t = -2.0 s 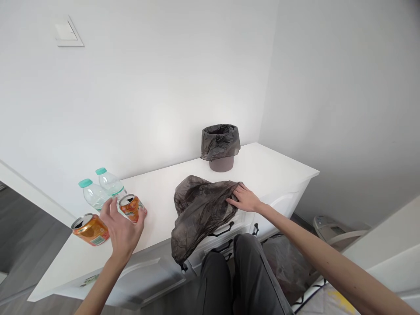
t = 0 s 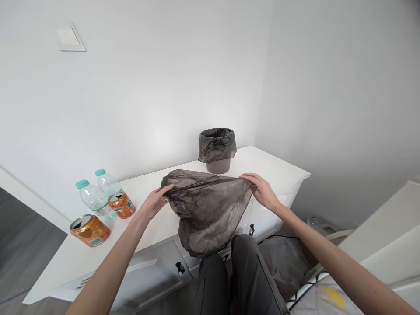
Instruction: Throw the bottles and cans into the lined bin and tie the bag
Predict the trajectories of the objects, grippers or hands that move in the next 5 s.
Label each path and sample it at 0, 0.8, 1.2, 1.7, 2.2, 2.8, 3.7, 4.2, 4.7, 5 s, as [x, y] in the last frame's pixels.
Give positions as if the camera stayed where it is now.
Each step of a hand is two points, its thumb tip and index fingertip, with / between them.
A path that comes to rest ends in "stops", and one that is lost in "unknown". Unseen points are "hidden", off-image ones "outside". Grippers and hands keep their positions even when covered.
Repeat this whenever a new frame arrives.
spare dark plastic bag: [209, 208] [184, 202] [181, 185] [198, 198] [197, 216] [201, 210] [201, 208] [200, 210] [193, 207] [192, 207]
left hand: [175, 187]/[176, 189] [174, 173]/[176, 173] [148, 168]/[149, 168] [166, 196]/[154, 194] [152, 217]/[145, 216] [177, 219]/[175, 210] [178, 235]/[181, 211] [166, 236]/[173, 232] [165, 213]/[165, 201] [176, 229]/[179, 212]
right hand: [251, 189]/[236, 179] [164, 285]/[146, 278] [179, 231]/[167, 222] [188, 300]/[172, 297] [193, 213]/[198, 200] [201, 208]/[200, 196] [215, 230]/[208, 208] [229, 231]/[214, 220] [202, 189]/[198, 171] [190, 207]/[189, 198]

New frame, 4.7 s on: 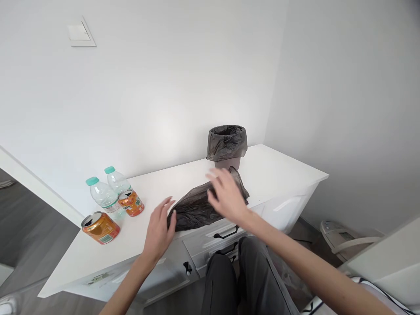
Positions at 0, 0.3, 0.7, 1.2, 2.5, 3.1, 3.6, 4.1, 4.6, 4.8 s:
spare dark plastic bag: [203, 206] [202, 205] [202, 208] [216, 204] [218, 201] [216, 200] [240, 183] [250, 178] stops
left hand: [175, 211]/[175, 199] [185, 227]/[188, 210] [167, 245]/[176, 228] [203, 219]/[211, 202] [213, 205]/[219, 191] [206, 203]/[207, 192] [202, 200]/[200, 190] [204, 202]/[199, 191] [190, 206]/[186, 193] [192, 206]/[189, 194]
right hand: [214, 187]/[209, 168] [201, 206]/[198, 196] [220, 197]/[219, 185] [216, 190]/[207, 191] [213, 204]/[209, 192] [220, 199]/[222, 189] [246, 176]/[247, 172] [238, 185]/[240, 178] unknown

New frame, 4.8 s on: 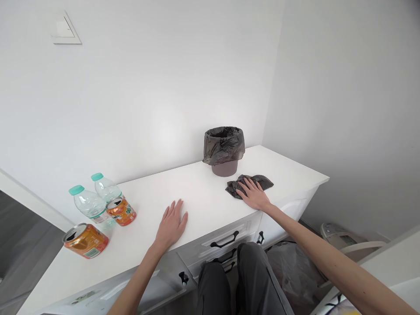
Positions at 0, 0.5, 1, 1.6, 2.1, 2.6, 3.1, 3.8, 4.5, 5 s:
small mauve bin: [224, 159] [224, 159] [224, 159] [224, 159] [224, 159] [221, 159] [195, 176] [187, 184] stops
dark translucent bin liner: [224, 145] [224, 145] [224, 145] [224, 145] [224, 145] [219, 146] [190, 162] [181, 168] stops
clear bottle with teal cap: [90, 206] [90, 206] [90, 206] [90, 206] [90, 206] [90, 206] [90, 206] [90, 206] [90, 206] [115, 180]
left hand: [187, 215]/[184, 202] [187, 214]/[182, 201] [186, 213]/[182, 201] [185, 213]/[181, 201] [184, 214]/[181, 201] [183, 215]/[180, 202] [182, 215]/[177, 201] [155, 215]/[152, 201] [90, 196]/[72, 184] unknown

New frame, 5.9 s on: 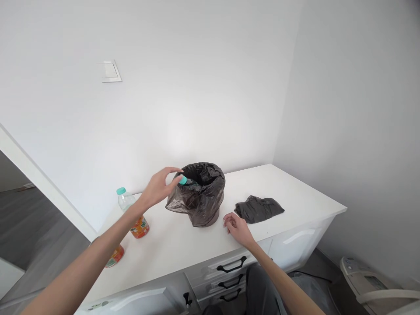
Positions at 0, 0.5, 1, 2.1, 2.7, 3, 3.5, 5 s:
clear bottle with teal cap: [127, 202] [128, 204] [192, 173] hidden hidden hidden hidden hidden
orange soda can: [139, 227] [139, 227] [139, 227] [139, 227] [139, 227] [137, 229] [137, 231] [196, 181]
orange soda can: [113, 254] [113, 254] [113, 254] [113, 254] [113, 254] [113, 254] [113, 254] [120, 227]
left hand: [179, 177]/[181, 171] [129, 194]/[130, 188] [184, 159]/[187, 150] [166, 209]/[167, 197] [145, 214]/[141, 204] [143, 221]/[147, 212] [143, 229]/[149, 217] [127, 224]/[113, 216]
right hand: [228, 222]/[224, 221] [226, 223]/[224, 222] [227, 223]/[225, 222] [221, 184]/[222, 188] [235, 195]/[239, 189] [202, 174]/[199, 169] [202, 159]/[206, 168] [229, 218]/[227, 220]

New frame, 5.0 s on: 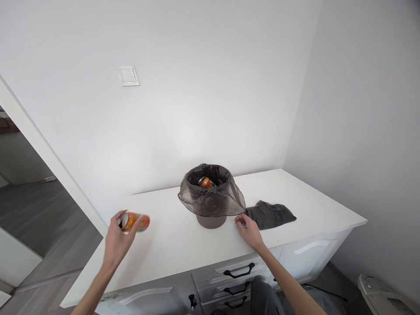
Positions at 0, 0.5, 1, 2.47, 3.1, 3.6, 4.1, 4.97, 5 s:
dark translucent bin liner: [211, 191] [211, 191] [211, 191] [211, 184] [211, 200] [207, 187] [207, 196] [209, 201] [208, 201]
orange soda can: [135, 222] [200, 165] [214, 179] hidden hidden hidden hidden hidden hidden
left hand: [141, 220]/[129, 211] [203, 159]/[193, 154] [211, 190]/[209, 188] [159, 186]/[150, 197] [180, 222]/[181, 215] [169, 171]/[176, 173] [191, 166]/[188, 172] [206, 194]/[206, 188] [203, 192]/[203, 187]
right hand: [239, 222]/[236, 223] [239, 222]/[236, 222] [239, 222]/[235, 222] [275, 173]/[288, 179] unknown

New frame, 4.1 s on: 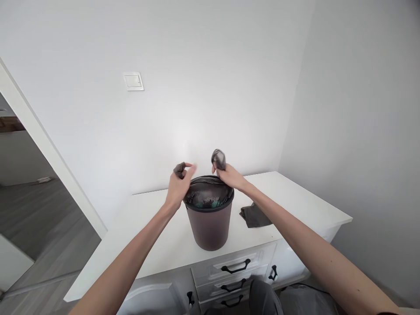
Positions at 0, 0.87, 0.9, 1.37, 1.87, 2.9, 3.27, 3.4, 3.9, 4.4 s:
left hand: [194, 164]/[191, 170] [207, 189]/[207, 184] [205, 186]/[204, 183] [195, 189]/[205, 192] [206, 191]/[195, 180] [206, 169]/[214, 185] [206, 168]/[209, 178] [205, 169]/[207, 179] [195, 166]/[196, 175] [194, 162]/[191, 172]
right hand: [212, 167]/[215, 172] [204, 167]/[204, 176] [203, 168]/[204, 178] [184, 200]/[186, 190] [190, 166]/[193, 186] [215, 173]/[208, 177] [219, 178]/[210, 180] [219, 187]/[212, 189] [219, 193]/[221, 199] [223, 192]/[225, 200]

